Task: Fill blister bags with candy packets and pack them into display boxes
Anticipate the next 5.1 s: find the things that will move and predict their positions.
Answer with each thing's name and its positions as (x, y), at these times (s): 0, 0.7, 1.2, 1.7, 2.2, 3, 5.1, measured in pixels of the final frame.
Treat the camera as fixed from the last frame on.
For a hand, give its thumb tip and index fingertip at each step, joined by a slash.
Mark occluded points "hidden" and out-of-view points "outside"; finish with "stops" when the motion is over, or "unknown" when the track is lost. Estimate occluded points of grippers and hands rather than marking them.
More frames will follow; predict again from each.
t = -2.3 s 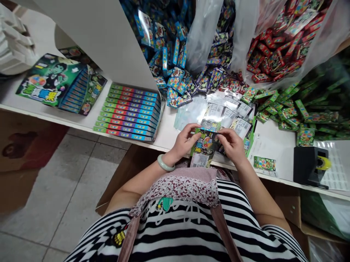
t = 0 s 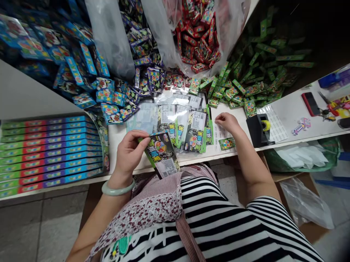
green and black blister pack: (163, 154) (163, 155) (160, 157) (160, 156) (161, 155) (75, 115) hidden
left hand: (150, 138)/(146, 138) (151, 138)/(148, 138) (154, 138)/(153, 139) (158, 137)/(153, 137) (157, 151)/(157, 142) (31, 160)/(41, 142) (154, 142)/(156, 132)
right hand: (216, 122)/(215, 120) (220, 115)/(222, 117) (156, 134)/(160, 135) (156, 134)/(158, 134) (159, 133)/(163, 132) (93, 118)/(89, 106) (206, 111)/(205, 110)

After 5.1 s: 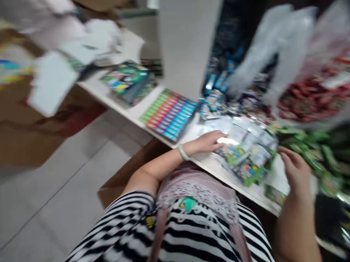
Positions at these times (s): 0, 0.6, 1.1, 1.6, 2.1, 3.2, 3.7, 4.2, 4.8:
green and black blister pack: (254, 164) (249, 163) (273, 157) (251, 147) (240, 141) (238, 161) (238, 166) stops
left hand: (226, 148)/(230, 142) (231, 161)/(239, 147) (256, 152)/(259, 146) (240, 147)/(246, 138) (234, 134)/(235, 128) (235, 150)/(236, 134) (238, 146)/(234, 145) (241, 149)/(238, 147) (239, 151)/(236, 150)
right hand: (284, 155)/(281, 153) (252, 157)/(262, 148) (285, 155)/(292, 160) (255, 147)/(249, 150) (246, 147)/(246, 137) (251, 156)/(261, 149) (256, 154)/(254, 157) (253, 155)/(255, 157) (248, 156)/(251, 158)

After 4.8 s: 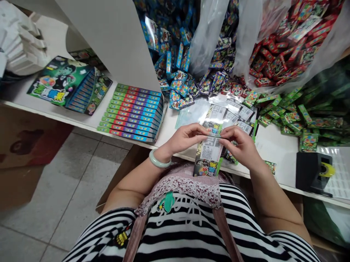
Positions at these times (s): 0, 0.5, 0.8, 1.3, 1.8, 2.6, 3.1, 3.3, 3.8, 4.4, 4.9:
green and black blister pack: (209, 156) (211, 153) (199, 137) (201, 125) stops
white sticker sheet: (268, 156) (268, 156) (268, 156) (269, 157) (281, 151) (296, 145) (296, 152) (295, 150) (292, 151) (288, 151) (282, 155)
left hand: (208, 138)/(207, 137) (208, 132)/(206, 129) (194, 117)/(192, 114) (241, 134)/(240, 131) (266, 138)/(271, 135) (277, 133)/(282, 125) (283, 132)/(272, 129) (279, 134)/(267, 128) (273, 133)/(264, 131) (275, 141)/(271, 140) (275, 139)/(258, 138)
right hand: (220, 140)/(223, 141) (221, 137)/(220, 133) (261, 142)/(259, 138) (281, 153)/(283, 149) (285, 154)/(297, 149) (302, 147)/(304, 142) (303, 147)/(296, 146) (301, 147)/(295, 147) (301, 148)/(294, 151) (278, 148)/(280, 146) (276, 147)/(276, 152)

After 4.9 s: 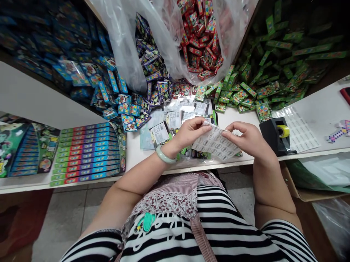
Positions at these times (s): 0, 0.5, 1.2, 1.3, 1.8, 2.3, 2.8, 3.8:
left hand: (215, 128)/(205, 131) (213, 125)/(205, 129) (212, 133)/(207, 130) (212, 133)/(208, 129) (212, 134)/(211, 131) (210, 134)/(210, 132) (211, 134)/(210, 133) (210, 129)/(206, 129)
right hand: (222, 133)/(226, 137) (220, 134)/(225, 139) (220, 133)/(222, 131) (219, 133)/(221, 133) (220, 133)/(225, 133) (218, 133)/(222, 132) (219, 134)/(222, 134) (226, 137)/(231, 122)

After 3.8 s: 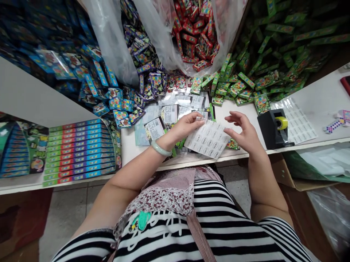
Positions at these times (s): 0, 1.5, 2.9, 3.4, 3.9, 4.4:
green and black blister pack: (156, 132) (156, 132) (156, 132) (161, 142) (162, 142) (168, 145)
white sticker sheet: (208, 139) (225, 130) (223, 132) stops
small green candy packet: (234, 144) (230, 136) hidden hidden (228, 139) (228, 139)
small green candy packet: hidden hidden (173, 137) (182, 131) (184, 134) (175, 140)
left hand: (206, 123)/(203, 123) (217, 125)/(218, 120) (170, 141)/(172, 134) (151, 152)/(167, 139) (156, 149)/(173, 142) (157, 131)/(155, 126)
right hand: (223, 131)/(228, 115) (232, 145)/(230, 134) (182, 147)/(170, 126) (185, 143)/(180, 122) (187, 144)/(183, 127) (182, 152)/(173, 136)

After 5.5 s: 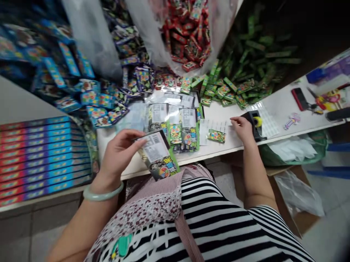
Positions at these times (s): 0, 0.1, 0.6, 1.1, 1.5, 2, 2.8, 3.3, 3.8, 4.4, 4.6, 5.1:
green and black blister pack: (159, 154) (160, 153) (160, 154) (157, 159) (155, 157) (154, 158) (155, 157) (157, 157) (158, 157) (141, 129) (137, 129) (145, 128)
small green candy packet: (176, 133) (176, 133) (176, 133) (176, 133) (176, 133) (176, 133) (176, 133) (176, 133) (176, 133) (175, 134) (176, 135) (173, 124)
left hand: (147, 139)/(142, 136) (148, 139)/(142, 135) (148, 139)/(143, 135) (149, 142)/(147, 139) (141, 138)/(143, 139) (141, 139)/(143, 139) (143, 137)/(142, 138) (149, 141)/(141, 137) (149, 141)/(142, 135) (120, 142)/(108, 131) (142, 146)/(125, 126) (149, 143)/(140, 115)
right hand: (232, 121)/(230, 119) (229, 123)/(228, 121) (232, 126)/(233, 127) (141, 139)/(155, 137) (138, 135)/(152, 133) (144, 134)/(152, 134) (136, 137)/(150, 133) (140, 136)/(151, 132) (140, 139)/(145, 135) (182, 145)/(174, 125) (181, 144)/(173, 126) (179, 138)/(170, 117)

